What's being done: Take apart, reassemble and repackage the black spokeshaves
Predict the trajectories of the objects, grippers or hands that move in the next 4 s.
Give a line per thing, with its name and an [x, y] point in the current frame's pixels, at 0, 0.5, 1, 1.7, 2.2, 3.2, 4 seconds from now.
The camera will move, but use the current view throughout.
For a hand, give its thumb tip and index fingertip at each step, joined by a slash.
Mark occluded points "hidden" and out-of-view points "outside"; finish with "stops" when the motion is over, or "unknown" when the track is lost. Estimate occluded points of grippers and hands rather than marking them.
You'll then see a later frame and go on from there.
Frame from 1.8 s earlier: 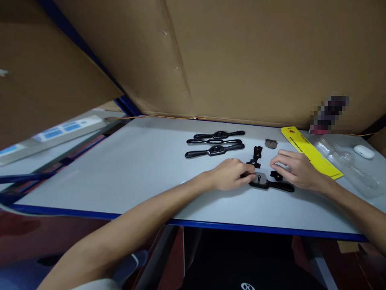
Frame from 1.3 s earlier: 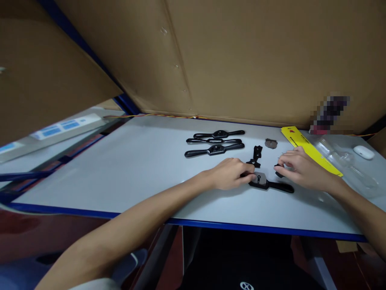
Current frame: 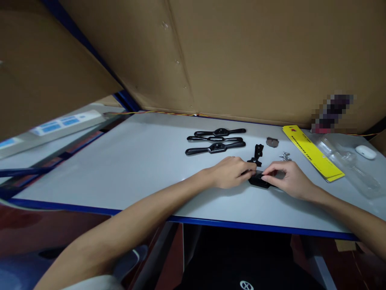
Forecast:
black spokeshave cap plate: [261, 179] [261, 179] [261, 179] [262, 177] [267, 176] [265, 172] [260, 178]
right hand: [263, 175]/[263, 179] [265, 174]/[262, 178] [263, 174]/[263, 175] [265, 170]/[261, 173] [272, 170]/[262, 169] [267, 175]/[264, 167] [261, 175]/[261, 177]

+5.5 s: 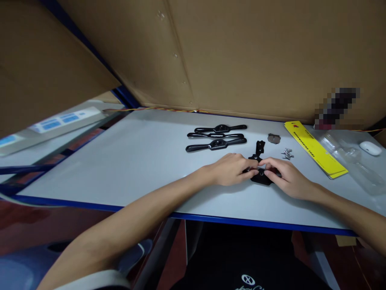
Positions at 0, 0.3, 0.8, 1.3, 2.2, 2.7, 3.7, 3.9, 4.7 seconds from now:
small silver thumbscrew: hidden hidden hidden hidden [285, 153] [286, 152] [267, 173] [263, 176] [267, 174]
right hand: [266, 171]/[258, 168] [266, 172]/[259, 171] [266, 172]/[258, 172] [270, 170]/[261, 167] [287, 156]/[286, 159] [289, 153]/[289, 157] [269, 168]/[265, 169] [265, 173]/[262, 175] [269, 171]/[268, 173]

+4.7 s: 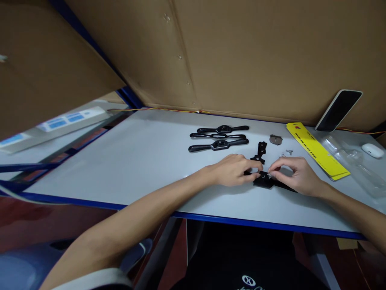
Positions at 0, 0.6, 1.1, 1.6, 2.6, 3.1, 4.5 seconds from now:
left hand: [259, 175]/[259, 175] [258, 174]/[258, 174] [258, 175]/[250, 178] [259, 175]/[249, 179] [257, 175]/[257, 173] [258, 173]/[259, 171] [256, 174]/[263, 170]
right hand: [271, 172]/[269, 175] [269, 170]/[269, 171] [267, 172]/[268, 172] [266, 175]/[266, 178] [266, 174]/[265, 177] [265, 176]/[269, 182] [270, 180]/[262, 176]

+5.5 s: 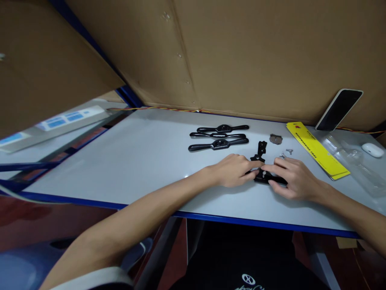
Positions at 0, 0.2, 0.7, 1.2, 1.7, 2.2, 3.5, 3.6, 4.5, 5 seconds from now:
left hand: [257, 172]/[261, 170] [257, 171]/[263, 168] [257, 172]/[262, 169] [257, 172]/[262, 168] [259, 185]/[260, 172] [261, 182]/[264, 166] stops
right hand: [271, 179]/[263, 172] [272, 179]/[269, 177] [272, 178]/[264, 174] [271, 181]/[266, 181] [267, 185]/[262, 169] [267, 181]/[266, 177] [267, 180]/[262, 171] [267, 180]/[264, 171] [268, 182]/[260, 170] [269, 170]/[268, 171]

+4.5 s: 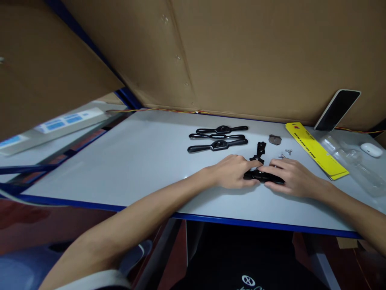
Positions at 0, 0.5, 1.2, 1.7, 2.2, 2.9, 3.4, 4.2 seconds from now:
small silver thumbscrew: [265, 170] [266, 170] [264, 170] [265, 170] [266, 172] [268, 175] [268, 177] [266, 166]
left hand: [257, 181]/[258, 170] [259, 182]/[263, 168] [260, 181]/[263, 167] [261, 182]/[261, 166] [266, 182]/[263, 169] [256, 182]/[262, 173] [260, 186]/[264, 176] [261, 177]/[263, 163]
right hand: [267, 182]/[259, 171] [268, 170]/[267, 172] [268, 171]/[268, 174] [266, 172]/[268, 173] [268, 167]/[272, 176] [275, 178]/[267, 173] [277, 174]/[265, 175] [276, 176]/[266, 162]

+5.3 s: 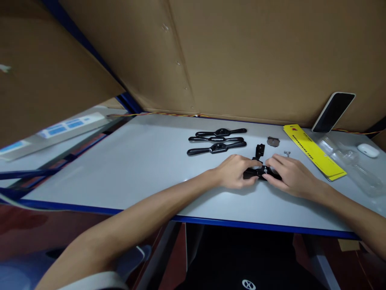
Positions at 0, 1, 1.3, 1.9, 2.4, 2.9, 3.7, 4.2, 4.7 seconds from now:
right hand: [266, 174]/[265, 169] [277, 175]/[267, 178] [266, 175]/[266, 169] [266, 167]/[263, 165] [266, 174]/[265, 175] [266, 171]/[262, 171] [267, 168]/[266, 167] [267, 174]/[262, 174] [268, 170]/[264, 165]

